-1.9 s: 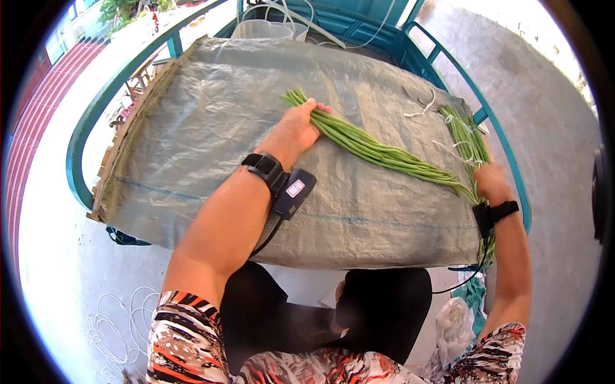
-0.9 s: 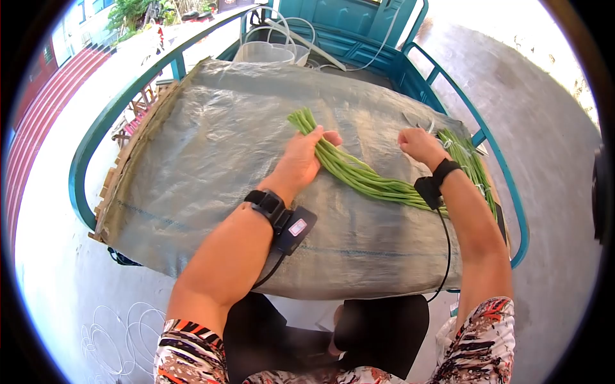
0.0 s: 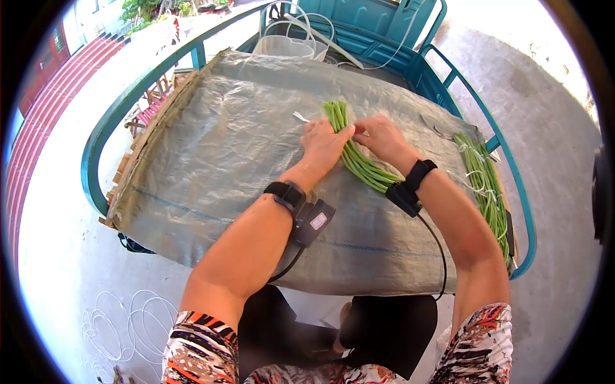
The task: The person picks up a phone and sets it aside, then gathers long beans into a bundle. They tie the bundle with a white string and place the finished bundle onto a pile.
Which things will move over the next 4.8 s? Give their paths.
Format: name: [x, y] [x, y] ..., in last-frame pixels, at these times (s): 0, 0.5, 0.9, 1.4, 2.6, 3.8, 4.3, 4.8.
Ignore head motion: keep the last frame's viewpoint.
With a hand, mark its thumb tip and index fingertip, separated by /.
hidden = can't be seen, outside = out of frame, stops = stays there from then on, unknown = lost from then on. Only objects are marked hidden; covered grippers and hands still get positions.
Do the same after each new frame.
white tying string: [317, 124] [336, 131] [339, 132] [333, 134] [334, 118] [329, 118] [336, 124] [337, 127]
left hand: [350, 129]/[336, 125] [356, 129]/[338, 123] [350, 133]/[327, 135] [324, 143]/[313, 151] [341, 136]/[337, 136] [334, 126]/[325, 122] [335, 127]/[329, 123] [332, 137]/[327, 132]
right hand: [358, 136]/[358, 133] [350, 131]/[347, 125] [347, 134]/[344, 132] [339, 135]/[344, 136] [343, 122]/[341, 114] [336, 134]/[335, 134] stops

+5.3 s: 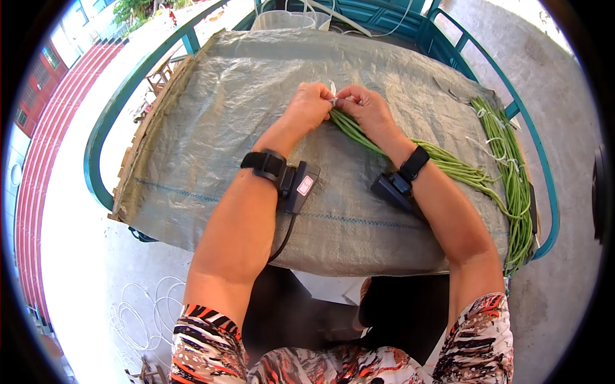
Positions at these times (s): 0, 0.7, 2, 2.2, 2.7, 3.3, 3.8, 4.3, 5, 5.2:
bundle of green long beans: [375, 146] [375, 146] [386, 149] [393, 151] [388, 153] [388, 143] [388, 145] [401, 151] [410, 152] [411, 152]
left hand: [332, 104]/[332, 101] [330, 105]/[325, 103] [333, 119]/[348, 90] [332, 122]/[352, 96] [340, 128]/[350, 111] [347, 128]/[348, 113] [356, 123]/[351, 116] [356, 122]/[349, 116] [354, 126]/[349, 118] [355, 127]/[350, 116]
right hand: [338, 102]/[337, 100] [340, 103]/[339, 102] [369, 113]/[374, 120] [376, 120]/[378, 124] [374, 129]/[376, 125] [389, 150]/[390, 129] [395, 138]/[391, 123] [439, 148]/[448, 150] [423, 162]/[421, 149] [416, 158]/[411, 133]

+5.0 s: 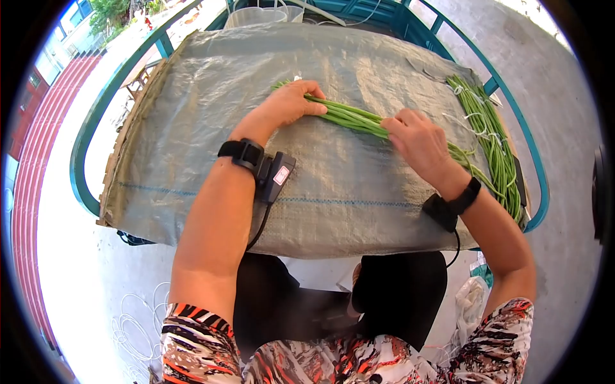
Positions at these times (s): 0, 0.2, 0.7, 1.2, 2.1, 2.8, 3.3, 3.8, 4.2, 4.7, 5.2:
bundle of green long beans: [377, 127] [378, 127] [384, 128] [383, 127] [373, 132] [369, 124] [383, 141] [379, 140] [383, 139] [380, 133] [374, 149]
white tying string: [298, 79] [298, 79] [298, 79] [298, 79] [318, 74] [365, 44] [353, 67] stops
white tying string: [460, 124] [460, 124] [460, 124] [460, 124] [460, 124] [460, 124] [460, 124] [444, 109] [396, 127] [385, 116] [379, 119]
left hand: [324, 110]/[319, 103] [325, 111]/[320, 101] [324, 104]/[323, 93] [371, 134]/[379, 133] [377, 117]/[387, 120] [367, 107]/[379, 113] [362, 110]/[379, 118] [360, 112]/[380, 116] [363, 109]/[385, 114] [371, 116]/[383, 122] [344, 119]/[345, 121]
right hand: [396, 139]/[393, 126] [389, 136]/[381, 111] [384, 138]/[389, 124] [386, 138]/[392, 129] [332, 96]/[344, 108] [353, 60]/[352, 67] [430, 97]/[427, 89] [449, 119]/[451, 118] [399, 123]/[396, 123] [383, 123]/[381, 125] [387, 123]/[387, 122]

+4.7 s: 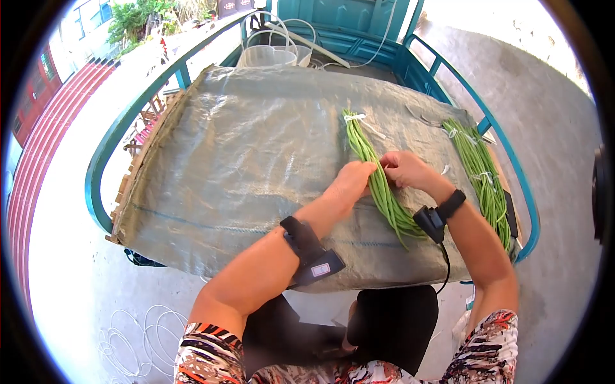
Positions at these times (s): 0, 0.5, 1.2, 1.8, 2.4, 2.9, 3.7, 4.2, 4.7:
bundle of green long beans: [380, 184] [374, 200] stops
white tying string: [384, 168] [379, 170] [377, 169] [385, 155] [383, 160] [372, 154] [375, 154] [376, 165] [381, 178]
left hand: [372, 165]/[382, 171] [348, 167]/[349, 169] [369, 147]/[368, 132] [370, 171]/[365, 160] [367, 168]/[362, 162] [374, 160]/[367, 163] [371, 164]/[364, 171] [361, 154]/[364, 161] [366, 171]/[364, 167]
right hand: [382, 170]/[380, 172] [386, 170]/[385, 169] [376, 168]/[372, 173] [388, 147]/[381, 147] [382, 146]/[375, 146] [382, 144]/[375, 146] [382, 147]/[378, 149] [395, 157]/[388, 158] [395, 175]/[386, 172]

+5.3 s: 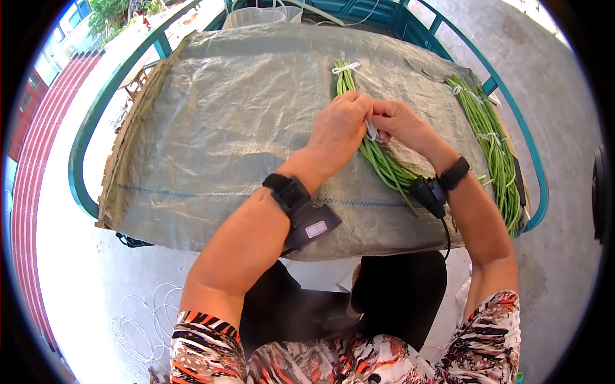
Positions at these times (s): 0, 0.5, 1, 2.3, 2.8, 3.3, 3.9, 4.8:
right hand: [366, 119]/[362, 123] [371, 116]/[367, 117] [368, 112]/[367, 111] unknown

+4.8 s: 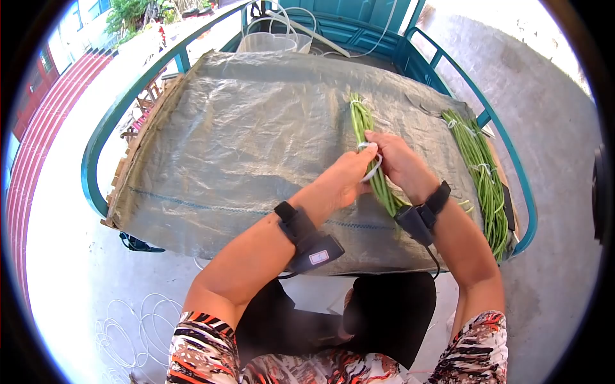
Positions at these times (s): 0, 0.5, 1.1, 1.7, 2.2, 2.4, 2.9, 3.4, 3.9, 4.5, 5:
bundle of green long beans: [377, 178] [371, 168] [382, 159] [410, 144] [259, 119] [270, 153] [276, 159] [300, 146] [272, 137] [274, 140] [273, 158]
white tying string: [357, 103] [354, 105] [378, 89] [417, 33] [338, 82] [333, 103] [333, 108] [329, 95] [332, 82] [335, 89] [322, 92]
white tying string: [371, 159] [367, 154] [377, 158] [419, 124] [270, 119] [277, 152] [265, 183] [262, 189] [261, 177] [266, 176] [272, 165]
left hand: [372, 150]/[382, 158] [375, 167]/[370, 163] [383, 163]/[381, 165] [432, 163]/[416, 176] [260, 133]/[265, 104] [267, 166]/[267, 144] [283, 163]/[266, 155] [308, 154]/[296, 136] [298, 123]/[296, 112] [304, 126]/[304, 117] [300, 134]/[304, 118]
right hand: [367, 128]/[363, 139] [357, 99]/[365, 98] [377, 91]/[375, 97] [431, 40]/[409, 44] [333, 84]/[320, 90] [322, 112]/[315, 116] [321, 115]/[315, 119] [324, 111]/[316, 110] [353, 99]/[340, 107] [340, 98]/[329, 102] [309, 117]/[299, 109]

